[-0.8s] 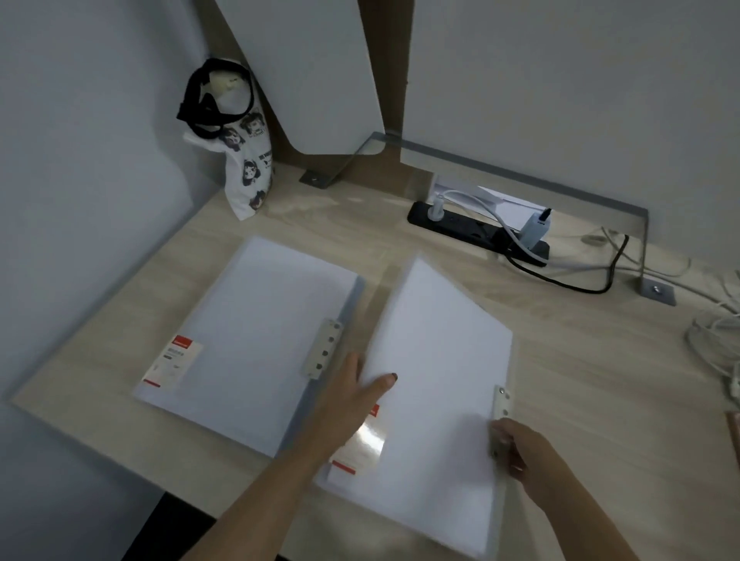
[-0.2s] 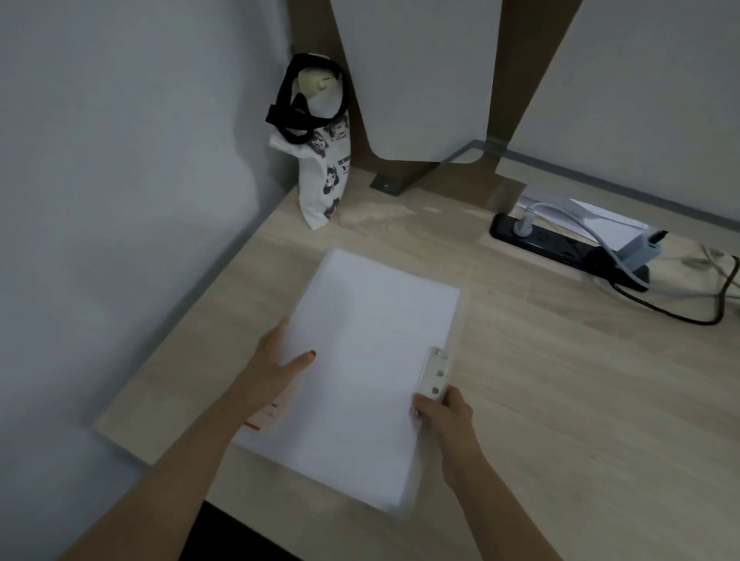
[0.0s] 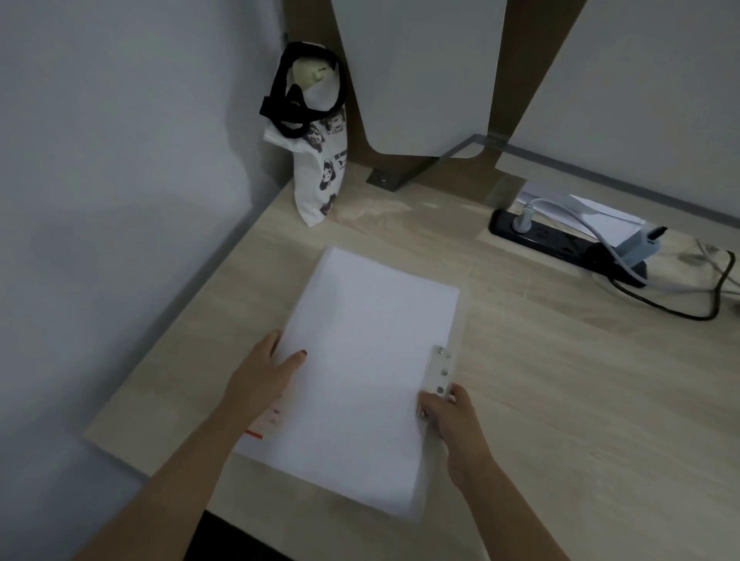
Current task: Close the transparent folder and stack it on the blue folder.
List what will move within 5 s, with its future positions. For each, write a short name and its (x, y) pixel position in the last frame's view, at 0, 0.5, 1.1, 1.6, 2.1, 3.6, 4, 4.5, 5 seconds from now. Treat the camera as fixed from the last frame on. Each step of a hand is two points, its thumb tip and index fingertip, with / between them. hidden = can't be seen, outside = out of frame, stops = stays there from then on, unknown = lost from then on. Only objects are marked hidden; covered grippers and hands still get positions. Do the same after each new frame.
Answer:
transparent folder with white papers and red label: (358, 377) (442, 415) (481, 405) hidden hidden (563, 289) hidden hidden hidden
transparent folder with white papers and red label: (363, 402) (354, 409) (406, 376) hidden hidden (597, 314) hidden hidden hidden
blue folder: (367, 414) (330, 399) (358, 306) (525, 388) (499, 408) (521, 366) (474, 377) (390, 285) (383, 267)
left hand: (310, 347)/(286, 333) (341, 380)/(337, 382) (322, 275)/(314, 281) (445, 335)/(445, 345) (459, 374)/(416, 361) (459, 380)/(434, 343) (421, 333)/(418, 336) (352, 251)/(354, 257) (346, 238)/(331, 234)
right hand: (419, 397)/(427, 387) (497, 394)/(497, 404) (548, 419)/(568, 416) (586, 411)/(571, 427) (558, 418)/(542, 418) (579, 407)/(588, 373) (541, 389)/(528, 379) (435, 282)/(428, 293) (426, 264)/(438, 303)

